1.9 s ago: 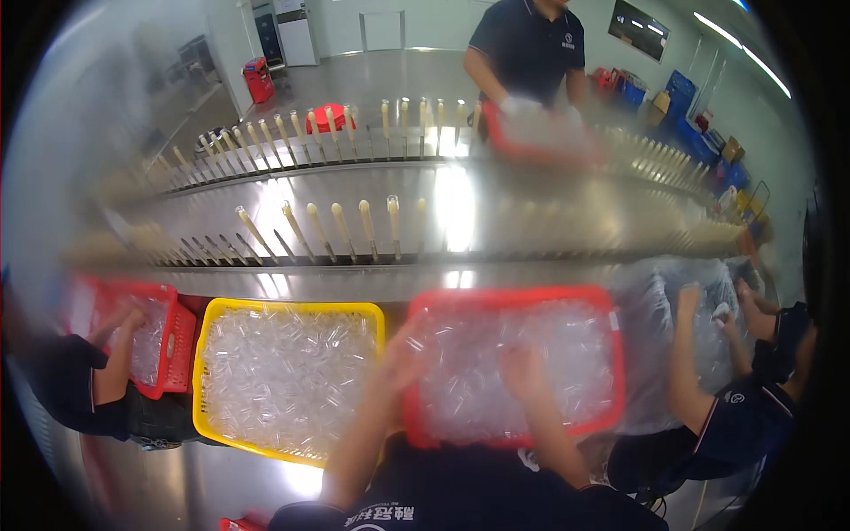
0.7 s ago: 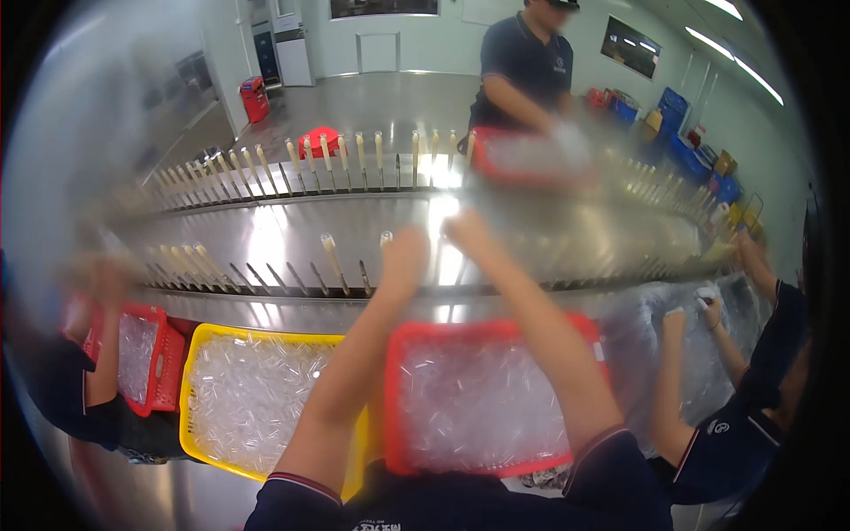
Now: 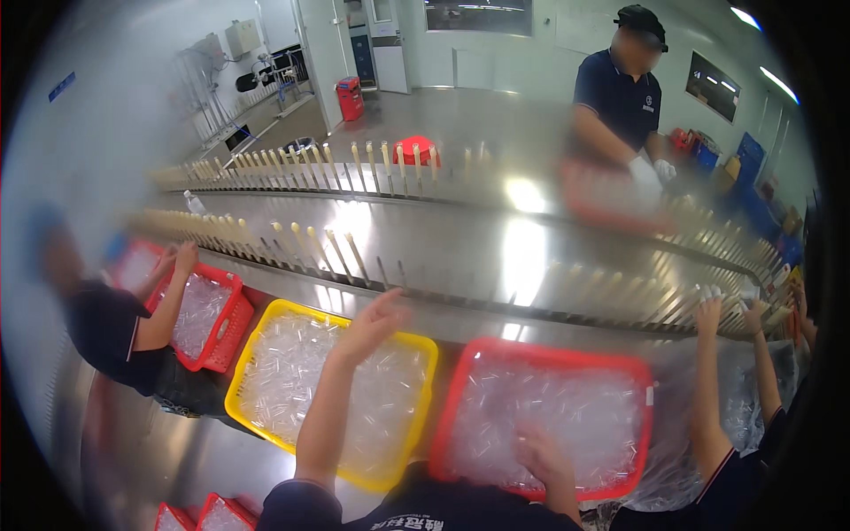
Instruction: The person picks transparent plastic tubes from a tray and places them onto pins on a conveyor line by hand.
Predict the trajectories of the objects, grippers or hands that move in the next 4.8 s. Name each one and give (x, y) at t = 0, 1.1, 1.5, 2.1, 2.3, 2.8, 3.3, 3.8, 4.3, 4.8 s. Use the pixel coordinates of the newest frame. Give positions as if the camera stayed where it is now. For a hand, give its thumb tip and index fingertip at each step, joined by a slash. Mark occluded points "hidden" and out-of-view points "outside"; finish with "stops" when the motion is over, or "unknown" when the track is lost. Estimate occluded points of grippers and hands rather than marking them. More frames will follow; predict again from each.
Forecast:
clear plastic tube: (522, 438) (319, 221) hidden hidden hidden hidden hidden hidden hidden hidden
clear plastic tube: hidden (419, 419) (400, 444) (394, 428) (388, 436) (400, 435) (334, 244) (374, 226) hidden hidden
clear plastic tube: hidden hidden hidden hidden hidden hidden (387, 415) (288, 358) (340, 235) hidden
clear plastic tube: hidden hidden hidden hidden hidden hidden hidden hidden (440, 398) (427, 269)
left hand: (395, 313)/(404, 304) (323, 227)/(318, 212) (397, 383)/(400, 373) (376, 404)/(388, 401) (404, 404)/(410, 396) (398, 370)/(416, 368) (379, 414)/(399, 406) (279, 353)/(297, 338) (340, 241)/(340, 227) (362, 319)/(368, 304)
right hand: (523, 439)/(521, 426) (419, 423)/(431, 409) (398, 427)/(401, 420) (382, 424)/(396, 415) (382, 431)/(392, 424) (390, 429)/(403, 415) (334, 257)/(335, 243) (375, 247)/(374, 239) (433, 396)/(440, 394) (413, 279)/(426, 269)

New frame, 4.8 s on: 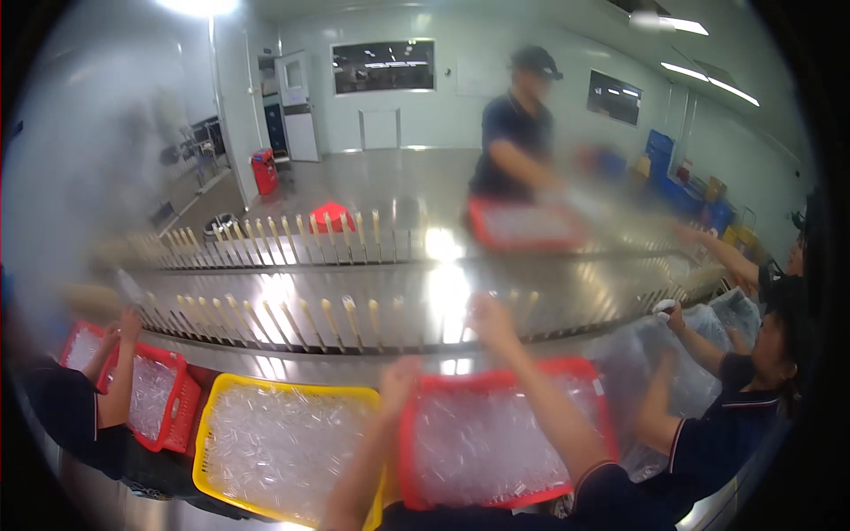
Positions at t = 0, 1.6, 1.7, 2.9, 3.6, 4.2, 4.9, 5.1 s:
clear plastic tube: hidden hidden hidden (431, 418) (440, 430) (240, 286) hidden hidden
clear plastic tube: hidden hidden hidden hidden hidden hidden (445, 484) (381, 429)
left hand: (416, 370)/(413, 357) (264, 294)/(267, 291) (266, 297)/(267, 292) (422, 415)/(425, 406) (441, 439)/(444, 421) (249, 293)/(236, 282) (282, 345)/(279, 323) (371, 427)/(369, 400)
right hand: (464, 319)/(472, 307) (412, 462)/(411, 444) (414, 464)/(413, 445) (422, 424)/(433, 402) (452, 438)/(451, 430) (453, 457)/(457, 451) (430, 477)/(433, 469) (399, 442)/(405, 426)

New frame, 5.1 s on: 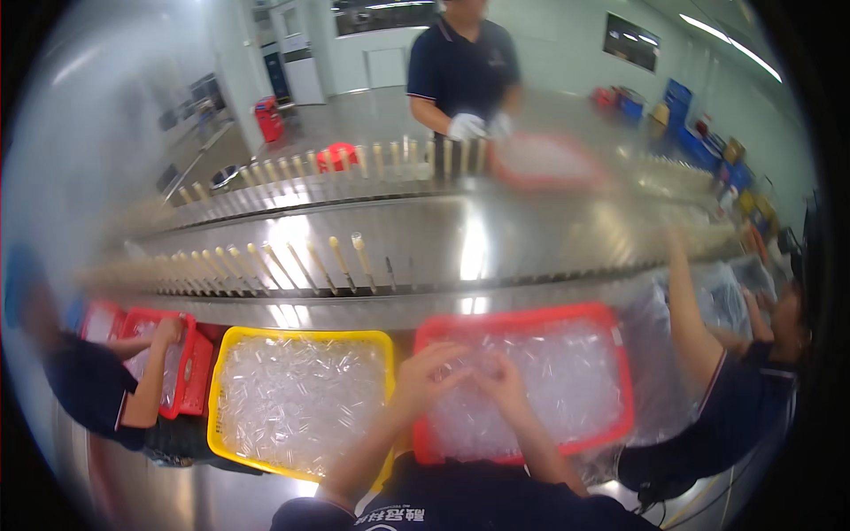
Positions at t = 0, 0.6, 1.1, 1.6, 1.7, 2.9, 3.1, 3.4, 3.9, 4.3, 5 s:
clear plastic tube: (467, 364) (430, 290) (469, 236) hidden hidden hidden hidden hidden hidden hidden hidden
clear plastic tube: hidden hidden (521, 390) (510, 319) (494, 270) hidden hidden hidden hidden hidden hidden
clear plastic tube: hidden hidden hidden hidden hidden hidden hidden hidden hidden (573, 314) (581, 251)
left hand: (464, 363)/(459, 337) (426, 287)/(435, 278) (469, 248)/(466, 232) (473, 389)/(470, 387) (481, 389)/(479, 385) (470, 328)/(482, 326) (443, 337)/(452, 332) (419, 246)/(421, 238) (522, 226)/(513, 216) (543, 292)/(543, 278) (397, 311)/(405, 304)
right hand: (480, 375)/(484, 359) (525, 358)/(520, 343) (526, 377)/(516, 366) (514, 306)/(505, 304) (495, 267)/(491, 265) (589, 320)/(583, 311) (564, 424)/(547, 416) (531, 446)/(516, 442) (527, 457)/(514, 444) (570, 318)/(572, 309) (579, 245)/(582, 246)

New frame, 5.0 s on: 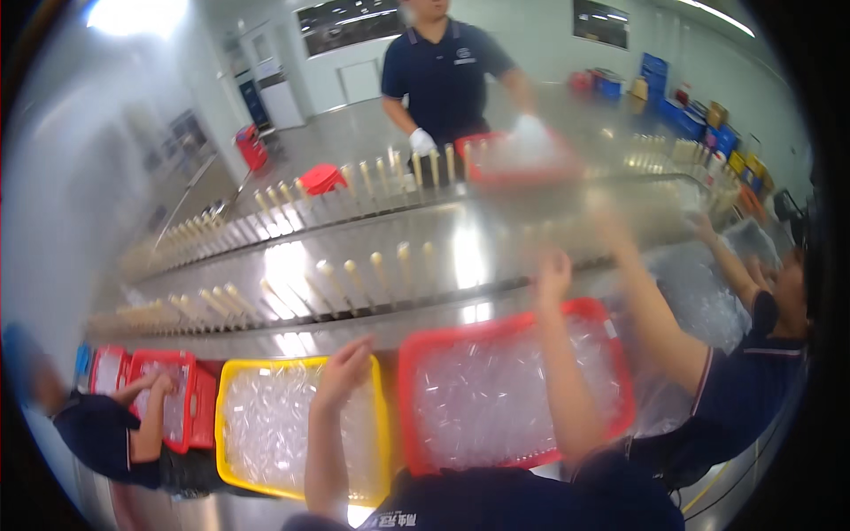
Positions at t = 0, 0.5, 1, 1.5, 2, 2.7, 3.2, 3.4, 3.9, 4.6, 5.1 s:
clear plastic tube: hidden (466, 349) (486, 240) hidden hidden hidden hidden hidden hidden hidden hidden
clear plastic tube: hidden hidden (396, 419) (309, 401) (250, 328) (248, 288) hidden hidden hidden hidden hidden
clear plastic tube: hidden hidden hidden hidden (471, 379) (325, 302) (319, 276) hidden hidden hidden hidden
clear plastic tube: hidden hidden hidden hidden hidden hidden hidden hidden (248, 375) (214, 284) hidden
left hand: (364, 348)/(373, 339) (388, 251)/(384, 250) (390, 407)/(402, 397) (321, 397)/(320, 398) (256, 333)/(248, 322) (257, 298)/(247, 281) (224, 394)/(228, 385) (200, 383)/(206, 373) (205, 291)/(203, 283) (253, 413)/(252, 398) (247, 436)/(252, 433)
right hand: (548, 251)/(551, 250) (464, 348)/(467, 338) (478, 248)/(486, 235) (482, 236)/(490, 225) (482, 360)/(482, 353) (310, 305)/(322, 294) (310, 282)/(322, 269) (343, 346)/(346, 344) (246, 375)/(254, 368) (212, 289)/(215, 279) (242, 415)/(249, 399)

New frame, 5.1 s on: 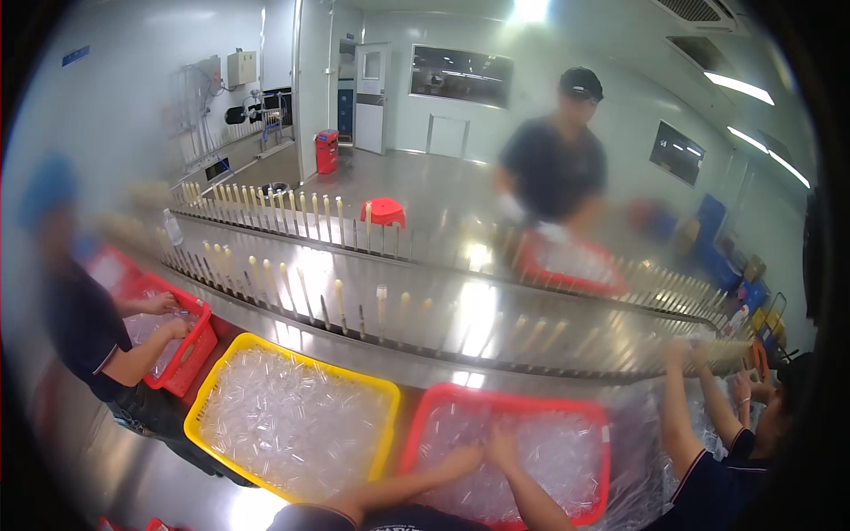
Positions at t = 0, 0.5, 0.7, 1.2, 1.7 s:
clear plastic tube: (478, 449) (441, 405) (452, 406) (455, 309) hidden
left hand: (479, 460)/(476, 457) (435, 388)/(446, 395) (453, 391)/(462, 394) (462, 303)/(452, 295) (490, 419)/(488, 411)
right hand: (480, 439)/(492, 423) (459, 450)/(467, 434) (470, 452)/(474, 442) (488, 445)/(490, 437) (521, 425)/(515, 417)

